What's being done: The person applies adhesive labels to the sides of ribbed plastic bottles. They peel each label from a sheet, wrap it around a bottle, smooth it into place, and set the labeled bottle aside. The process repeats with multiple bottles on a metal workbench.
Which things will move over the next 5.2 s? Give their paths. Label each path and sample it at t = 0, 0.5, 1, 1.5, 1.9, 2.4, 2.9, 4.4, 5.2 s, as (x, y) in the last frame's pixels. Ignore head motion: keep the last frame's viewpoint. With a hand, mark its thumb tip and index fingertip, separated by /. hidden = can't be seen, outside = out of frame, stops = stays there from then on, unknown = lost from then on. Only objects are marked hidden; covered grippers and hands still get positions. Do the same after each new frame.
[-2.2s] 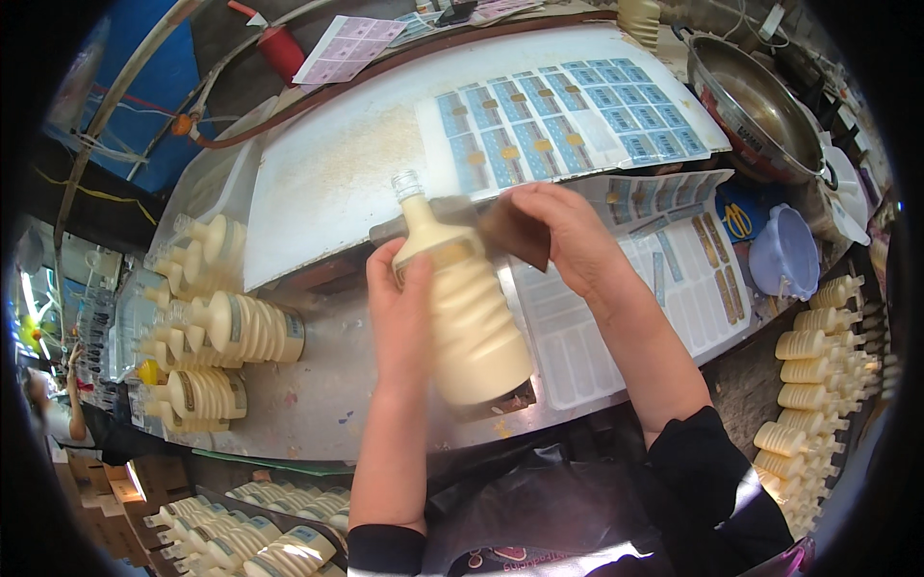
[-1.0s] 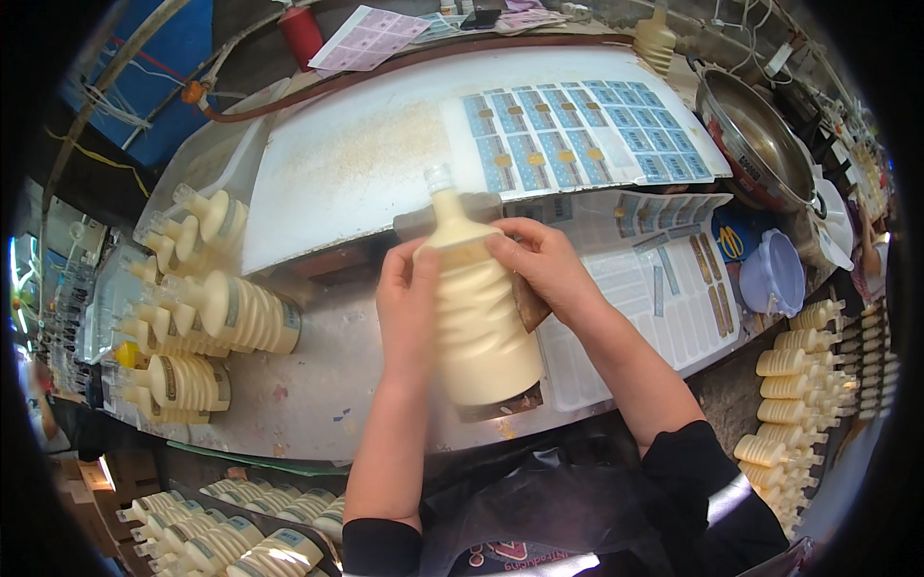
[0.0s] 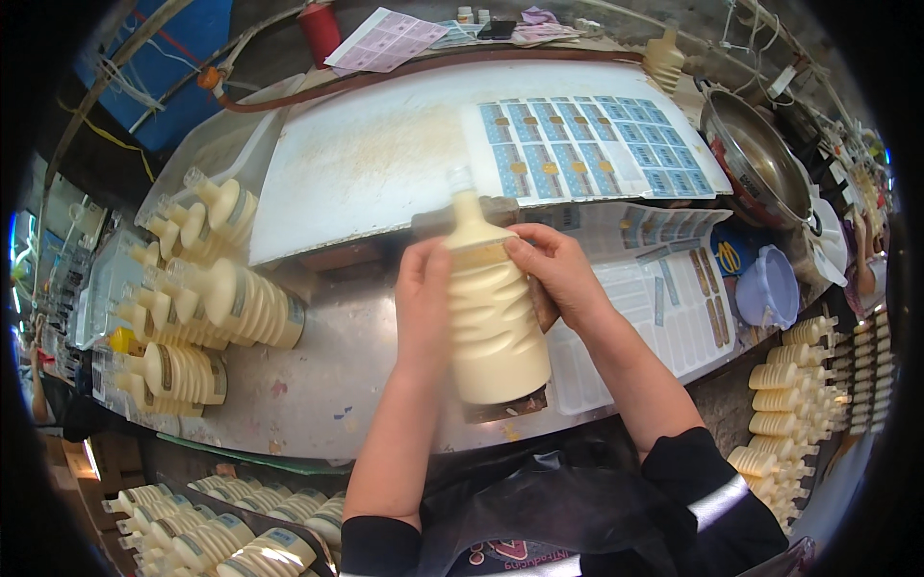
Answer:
brown flat scraper: (544, 306) (494, 247) (487, 232) (479, 217) (474, 205) (485, 206) (515, 204) (500, 202) (501, 203)
left hand: (436, 247)/(448, 244) (439, 243)/(451, 236) (424, 252)/(441, 244) (394, 265)/(439, 248) (440, 244)/(445, 244) (442, 241)/(448, 244) (435, 266)/(452, 254) (517, 329)/(444, 253) (501, 323)/(449, 274)
right hand: (507, 241)/(500, 239) (508, 245)/(513, 217) (482, 298)/(472, 286) (441, 297)/(437, 287) (490, 210)/(490, 176) (503, 210)/(502, 176) (527, 208)/(529, 177) (512, 208)/(512, 175) (516, 208)/(517, 177)

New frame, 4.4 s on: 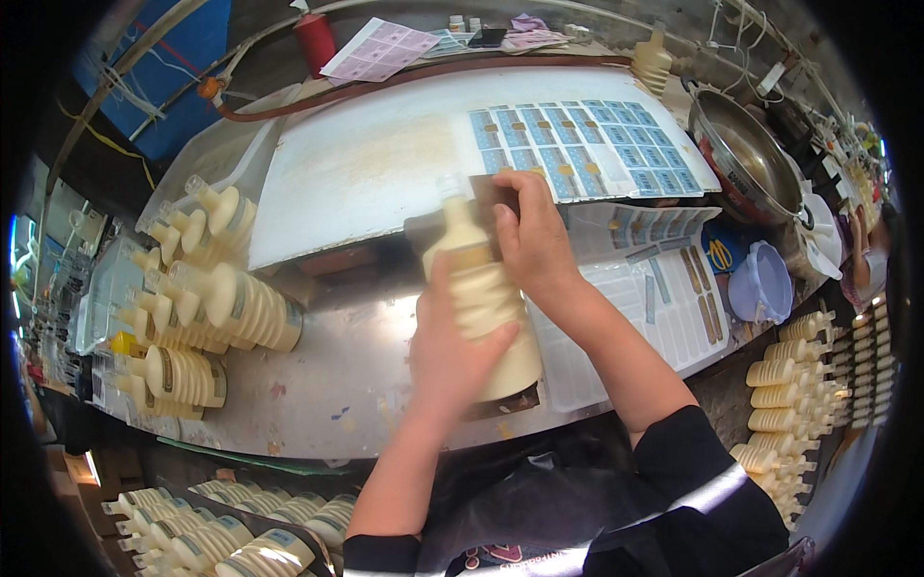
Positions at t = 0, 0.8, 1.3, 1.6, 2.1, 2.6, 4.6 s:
brown flat scraper: (491, 205) (492, 206) (495, 210) (497, 213) (602, 241) (617, 269) (564, 401)
wide blue label with gold emblem: (589, 170) (589, 170) (589, 170) (589, 170) (589, 170) (597, 190) (495, 369)
left hand: (509, 327)/(438, 254) (493, 321)/(443, 275) (496, 313)/(448, 275) (499, 326)/(431, 254) (477, 346)/(419, 295) (485, 384)/(428, 333) (453, 363)/(429, 328)
right hand: (503, 210)/(503, 179) (507, 210)/(507, 180) (417, 235)/(415, 222) (508, 216)/(511, 187) (607, 206)/(600, 194) (607, 221)/(596, 206) (522, 352)/(513, 326)

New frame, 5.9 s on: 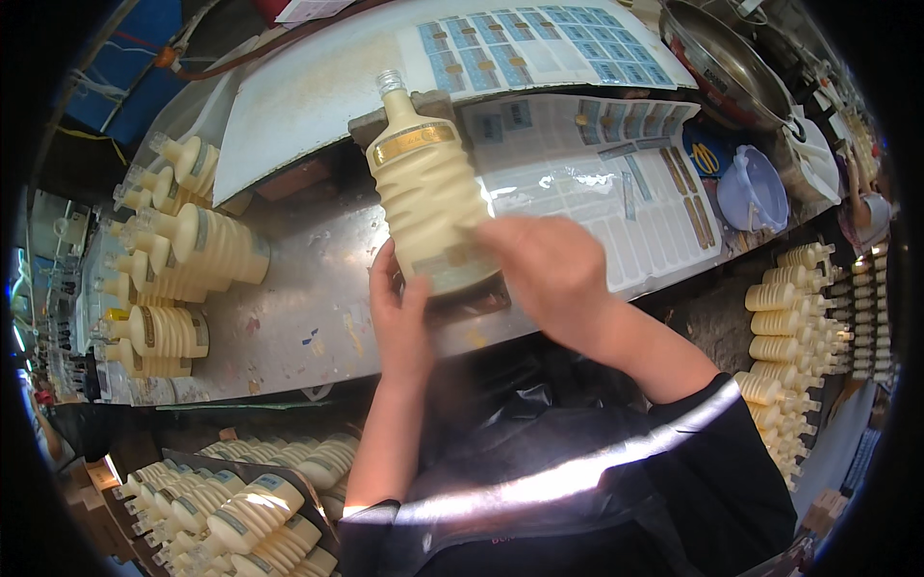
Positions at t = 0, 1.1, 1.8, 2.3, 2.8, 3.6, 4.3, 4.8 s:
brown flat scraper: hidden (513, 302) hidden hidden (483, 267) (507, 262) (460, 278) (495, 282)
wide blue label with gold emblem: (450, 265) (457, 266) (464, 259) (475, 251) (457, 263) (445, 269) stops
left hand: (412, 270)/(391, 237) (411, 260)/(392, 238) (452, 284)/(401, 236) (452, 280)/(409, 237) (459, 288)/(403, 240) (424, 278)/(384, 241) (456, 286)/(403, 241) (448, 292)/(393, 248)
right hand: (490, 265)/(478, 233) (488, 243)/(482, 228) (521, 248)/(508, 236) (478, 322)/(451, 305) (485, 261)/(492, 240) (518, 247)/(523, 225) (470, 288)/(472, 265) (501, 266)/(502, 242)

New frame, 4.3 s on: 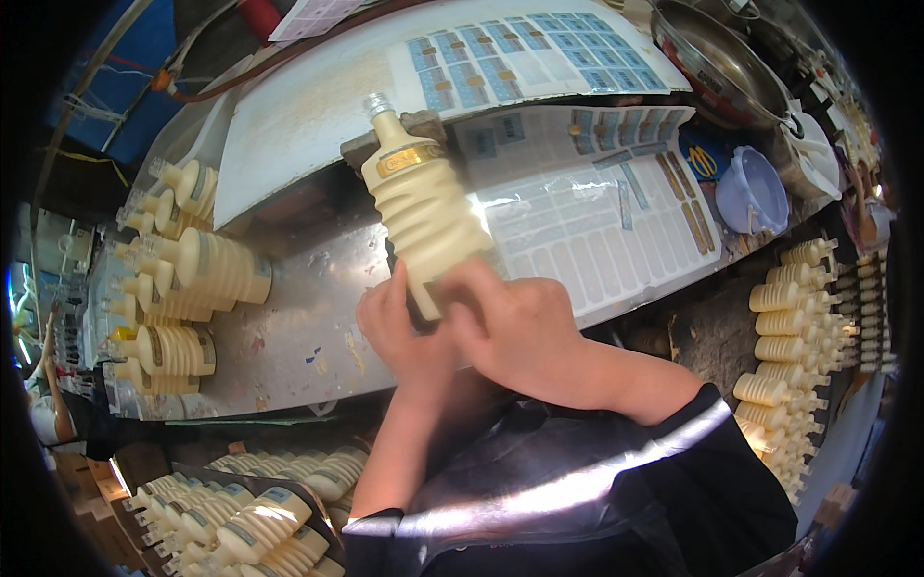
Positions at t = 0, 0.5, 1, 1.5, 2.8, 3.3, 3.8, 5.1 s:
brown flat scraper: (453, 300) (490, 301) (466, 316) (513, 232) (599, 257) (619, 298) hidden hidden
narrow blue strip label: (625, 205) (625, 205) (625, 205) (625, 205) (595, 187) (575, 240) (587, 251) (394, 168)
left hand: (453, 304)/(399, 263) (446, 309)/(390, 268) (411, 284)/(372, 259) (427, 298)/(394, 267) (447, 315)/(457, 263) (494, 316)/(492, 286) (436, 302)/(392, 259) (376, 183)/(367, 172)
right hand: (464, 309)/(465, 287) (496, 285)/(496, 261) (478, 291)/(478, 270) (522, 226)/(519, 203) (602, 217)/(594, 196) (616, 284)/(599, 229) (603, 304)/(609, 268) (471, 160)/(447, 160)

